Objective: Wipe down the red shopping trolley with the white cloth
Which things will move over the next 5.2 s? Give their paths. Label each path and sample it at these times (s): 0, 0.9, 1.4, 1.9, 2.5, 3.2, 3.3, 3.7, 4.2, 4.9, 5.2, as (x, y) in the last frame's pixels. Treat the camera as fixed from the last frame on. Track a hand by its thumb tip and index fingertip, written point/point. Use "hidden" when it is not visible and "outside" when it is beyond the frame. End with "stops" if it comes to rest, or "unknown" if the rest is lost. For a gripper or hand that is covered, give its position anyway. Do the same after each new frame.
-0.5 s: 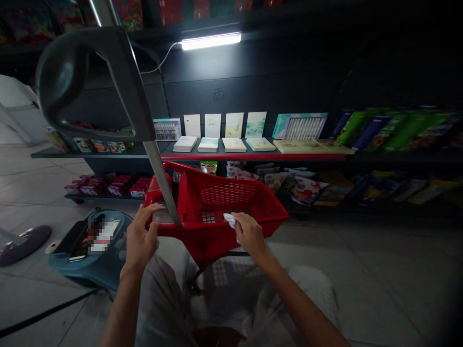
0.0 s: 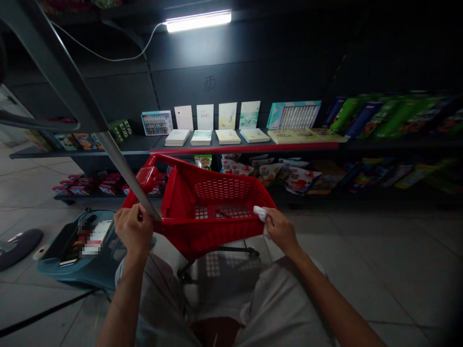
red shopping trolley: (205, 210) (204, 203) (210, 199) (214, 197) (213, 201) (204, 205) (201, 205) (210, 203) (191, 204) (193, 210) (187, 206)
white cloth: (260, 214) (237, 210) (157, 209) (129, 156) (118, 137) outside outside (59, 76) outside outside outside
left hand: (141, 208)/(144, 219) (141, 199)/(145, 210) (148, 202)/(150, 211) (149, 204)/(152, 214) (151, 203)/(155, 213) (151, 202)/(155, 211) (151, 202)/(155, 211) (150, 202)/(154, 212) (71, 153)/(48, 135) (44, 35)/(65, 64) (30, 15)/(72, 63)
right hand: (265, 217)/(258, 210) (243, 212)/(236, 209) (163, 186)/(158, 188) (139, 160)/(130, 131) (117, 146)/(127, 106) unknown

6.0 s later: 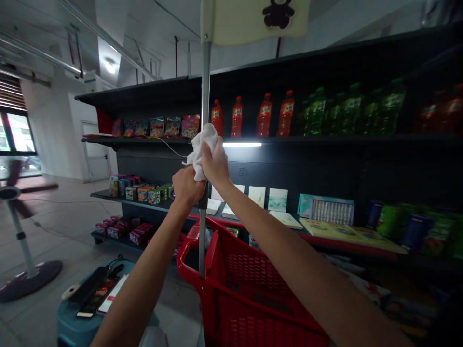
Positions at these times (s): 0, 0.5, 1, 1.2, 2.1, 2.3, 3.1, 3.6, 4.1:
red shopping trolley: (250, 294) (237, 292) (248, 290) (252, 290) (239, 276) (234, 268) (229, 267) (225, 270) (220, 274)
white cloth: (201, 149) (207, 180) (202, 238) (207, 260) (216, 283) (218, 278) (220, 284) (260, 325) (205, 302)
left hand: (199, 173)/(199, 176) (204, 188)/(198, 171) (209, 249)/(190, 232) (204, 254)/(193, 240) (195, 260)/(187, 244) (212, 277)/(216, 263) (212, 272)/(213, 275) (208, 273)/(208, 275) (198, 277)/(200, 276)
right hand: (202, 141)/(206, 143) (211, 176)/(211, 172) (202, 235)/(202, 229) (210, 258)/(204, 247) (227, 292)/(220, 279) (224, 287)/(218, 274) (228, 290)/(225, 287) (271, 335)/(263, 324) (214, 309)/(205, 290)

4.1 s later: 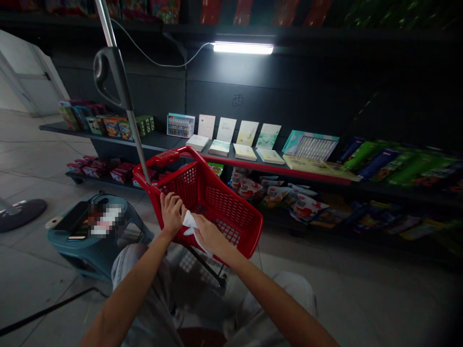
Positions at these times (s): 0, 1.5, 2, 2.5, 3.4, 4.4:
red shopping trolley: (205, 202) (203, 209) (204, 209) (209, 206) (209, 208) (207, 211)
white cloth: (190, 224) (231, 261) (209, 267) (221, 264) (218, 251) (197, 199)
left hand: (183, 206)/(185, 205) (180, 199)/(177, 188) (185, 234)/(179, 218) (182, 231)/(184, 213) (179, 236)/(182, 218) (195, 193)/(197, 183)
right hand: (198, 228)/(190, 215) (245, 263)/(230, 257) (223, 268)/(213, 261) (231, 264)/(222, 258) (212, 245)/(208, 244) (199, 204)/(197, 197)

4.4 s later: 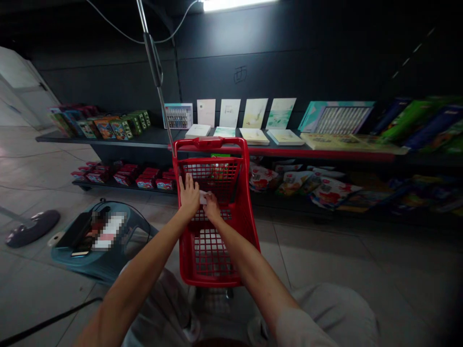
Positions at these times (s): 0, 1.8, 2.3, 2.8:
white cloth: (203, 198) hidden (200, 174) (206, 195)
left hand: (200, 193)/(200, 182) (184, 188)/(190, 183) (186, 189)/(190, 190) (185, 188)/(191, 188)

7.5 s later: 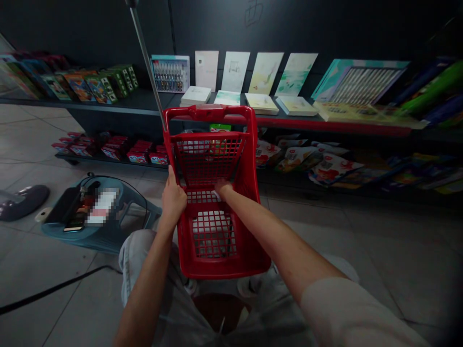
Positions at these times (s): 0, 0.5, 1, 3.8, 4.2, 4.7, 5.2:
red shopping trolley: (216, 198) (216, 194) (216, 194) (214, 175) stops
white cloth: hidden hidden (196, 197) (208, 227) (211, 230) (221, 233) (211, 239)
left hand: (179, 187)/(170, 165) (182, 186)/(172, 164) (181, 185)/(171, 163) (199, 214)/(198, 218) (200, 215)/(196, 223) (200, 219)/(195, 228) (194, 224)/(185, 235)

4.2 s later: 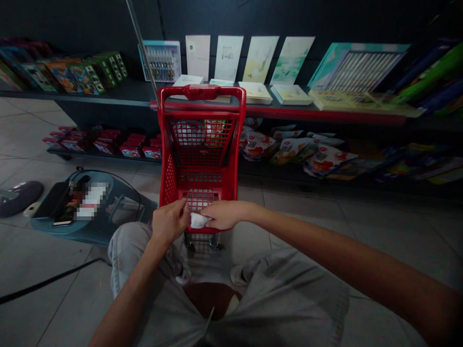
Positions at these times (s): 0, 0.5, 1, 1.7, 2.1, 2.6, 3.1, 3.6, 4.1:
red shopping trolley: (200, 164) (200, 165) (199, 167) (204, 165) (220, 169) (237, 177) (238, 177) (234, 174) (231, 173)
white cloth: (198, 221) (208, 223) (197, 230) (174, 236) (162, 226) (183, 233) (233, 202) (181, 212) (218, 203)
left hand: (187, 206)/(183, 215) (187, 211)/(183, 219) (181, 215)/(173, 226) (165, 213)/(156, 225) (160, 198)/(156, 210) (162, 206)/(163, 195) (150, 189)/(150, 182) (173, 209)/(175, 218) (169, 206)/(172, 216)
right hand: (209, 226)/(206, 226) (220, 225)/(209, 224) (207, 231)/(200, 229) (187, 242)/(182, 235) (174, 235)/(170, 230) (195, 232)/(184, 228) (251, 203)/(236, 197) (195, 217)/(185, 210) (232, 205)/(219, 202)

